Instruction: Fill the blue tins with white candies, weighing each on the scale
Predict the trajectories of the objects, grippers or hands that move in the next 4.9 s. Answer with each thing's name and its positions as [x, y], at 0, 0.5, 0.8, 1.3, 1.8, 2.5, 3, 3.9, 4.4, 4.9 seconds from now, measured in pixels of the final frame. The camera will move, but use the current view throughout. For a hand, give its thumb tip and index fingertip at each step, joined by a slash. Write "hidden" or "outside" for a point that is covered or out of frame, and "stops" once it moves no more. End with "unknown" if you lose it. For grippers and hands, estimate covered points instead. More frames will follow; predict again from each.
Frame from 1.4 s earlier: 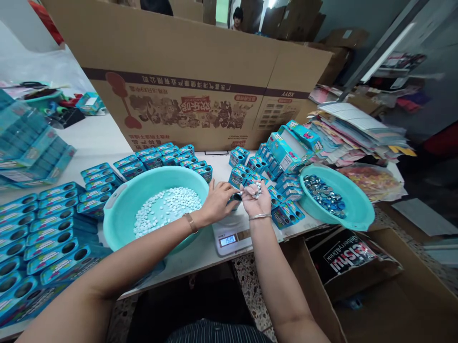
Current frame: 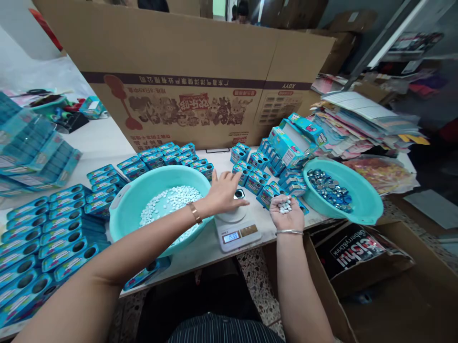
blue tin: [233, 198] [219, 177] [216, 176] [209, 175] stops
blue tin: [147, 272] [147, 272] [147, 272] [147, 272] [193, 259] [231, 198] stops
handful of white candies: [285, 206] [283, 205] [285, 207] [282, 209] [284, 213] [291, 212] [271, 194] [247, 178] [295, 195] [279, 196]
left hand: [246, 200]/[243, 174] [226, 179]/[230, 173] [221, 175]/[224, 154] [148, 272]/[124, 238] [192, 261]/[192, 227] [200, 207]/[157, 170] unknown
right hand: [287, 194]/[290, 198] [285, 194]/[288, 199] [286, 197]/[290, 201] [282, 199]/[286, 202] [285, 202]/[289, 206] [298, 203]/[297, 203] [274, 179]/[273, 184] [258, 162]/[250, 171] [301, 184]/[299, 190] [287, 186]/[284, 192]

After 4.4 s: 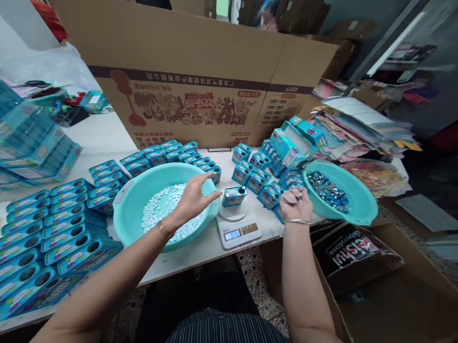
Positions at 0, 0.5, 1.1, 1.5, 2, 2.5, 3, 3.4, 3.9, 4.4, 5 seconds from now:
blue tin: [234, 196] [236, 195] [237, 195] [238, 195] [239, 196] [239, 196] [240, 184] [211, 147] [204, 151] stops
blue tin: [243, 169] [243, 169] [243, 169] [243, 169] [243, 169] [243, 169] [243, 169] [243, 169] [243, 169] [246, 163] [239, 195]
blue tin: [240, 174] [240, 174] [240, 174] [240, 174] [240, 174] [240, 174] [240, 174] [240, 174] [240, 174] [241, 170] [236, 206]
handful of white candies: [297, 195] [281, 196] [257, 182] [255, 183] [255, 187] [275, 193] [281, 200] [296, 214] [295, 213] [305, 223] [298, 223]
left hand: [221, 192]/[216, 174] [236, 199]/[240, 181] [240, 195]/[242, 186] [253, 186]/[254, 181] [250, 186]/[253, 187] [243, 186]/[245, 186] [241, 184]/[243, 175] [213, 146]/[217, 143] [242, 176]/[255, 160] [246, 177]/[248, 162] [237, 212]/[243, 187]
right hand: [303, 185]/[301, 191] [289, 186]/[286, 192] [266, 174]/[261, 177] [260, 175]/[257, 177] [260, 181]/[259, 181] [282, 189]/[281, 189] [287, 196]/[288, 195] [298, 210]/[301, 206] [300, 209]/[302, 207] [308, 217]/[311, 216] [302, 217]/[306, 218]

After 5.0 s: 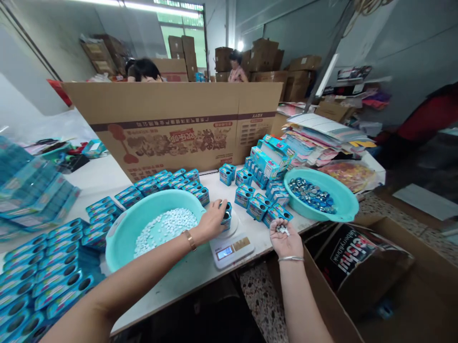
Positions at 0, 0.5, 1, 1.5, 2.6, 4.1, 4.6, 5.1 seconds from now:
blue tin: [223, 222] [211, 243] [101, 304] [90, 287] stops
handful of white candies: [282, 229] [273, 222] [259, 213] [241, 195] [229, 195] [252, 198] [257, 201] [261, 204]
left hand: [224, 227]/[227, 203] [214, 252]/[222, 233] [109, 306]/[104, 284] [133, 286]/[107, 268] [228, 213]/[228, 205] [221, 204]/[220, 207] [229, 218]/[228, 199] [219, 216]/[219, 210]
right hand: [285, 223]/[286, 222] [275, 213]/[276, 216] [260, 204]/[260, 206] [246, 187]/[242, 188] [232, 178]/[230, 185] [255, 190]/[253, 192] [260, 192]/[259, 194] [264, 195]/[263, 195]

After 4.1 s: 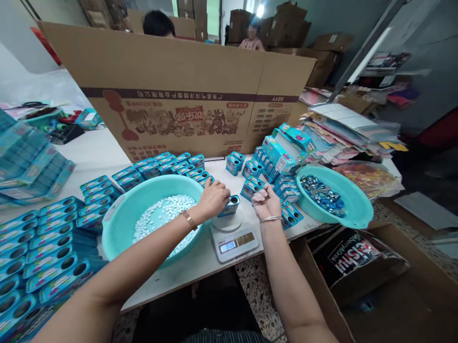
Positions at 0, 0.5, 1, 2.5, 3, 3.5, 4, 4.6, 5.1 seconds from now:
blue tin: [229, 206] [230, 204] [229, 205] [205, 167] stops
blue tin: [248, 191] [248, 191] [248, 191] [248, 191] [251, 192] [242, 184] [227, 208] [223, 209] [228, 207]
handful of white candies: [264, 194] [269, 198] [272, 201] [279, 212] [307, 233] [301, 231] [286, 225] [268, 210] [258, 199]
left hand: [229, 197]/[228, 200] [236, 213]/[236, 191] [226, 210]/[226, 203] [236, 187]/[244, 174] [252, 196]/[256, 174] [246, 190]/[244, 166] [233, 215]/[219, 176] [184, 238]/[170, 216] [228, 214]/[227, 194]
right hand: [268, 186]/[266, 188] [272, 188]/[272, 191] [276, 191]/[276, 193] [283, 200]/[283, 205] [310, 224]/[312, 229] [305, 220]/[306, 224] [291, 216]/[289, 219] [276, 203]/[273, 203] [265, 190]/[261, 191]

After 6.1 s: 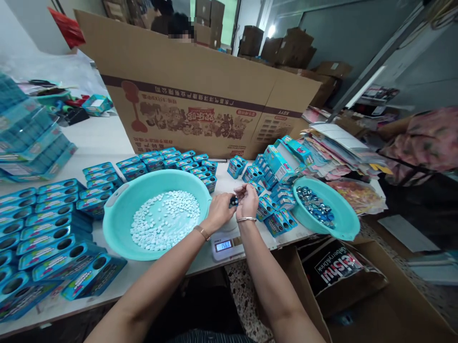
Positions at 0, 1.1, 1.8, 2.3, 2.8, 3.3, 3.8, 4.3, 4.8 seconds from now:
handful of white candies: hidden hidden [165, 206] [169, 209] [198, 192] [230, 185] [255, 200] [246, 194] [243, 189]

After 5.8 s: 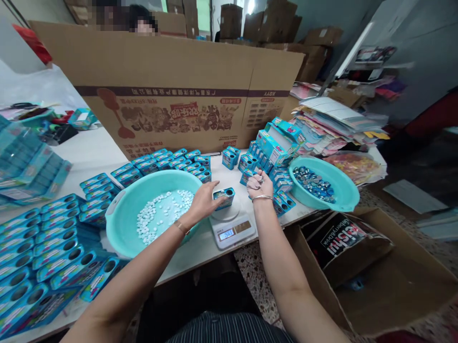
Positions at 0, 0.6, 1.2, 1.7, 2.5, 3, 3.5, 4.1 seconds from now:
blue tin: [223, 198] [224, 199] [224, 198] [226, 198] [223, 198] [227, 196] [219, 165] [213, 168]
handful of white candies: [258, 181] [263, 188] [259, 191] [258, 192] [268, 197] [268, 200] [271, 209] [291, 218]
left hand: [226, 197]/[220, 182] [220, 190]/[221, 187] [223, 192]/[223, 191] [226, 187]/[224, 188] [224, 173]/[220, 164] [231, 202]/[233, 189] [222, 166]/[225, 161] [251, 177]/[254, 174]
right hand: [260, 169]/[261, 174] [265, 179]/[267, 182] [262, 180]/[263, 182] [259, 181]/[260, 183] [269, 186]/[272, 188] [272, 189]/[272, 193] [272, 196]/[274, 201] [292, 205]/[295, 210]

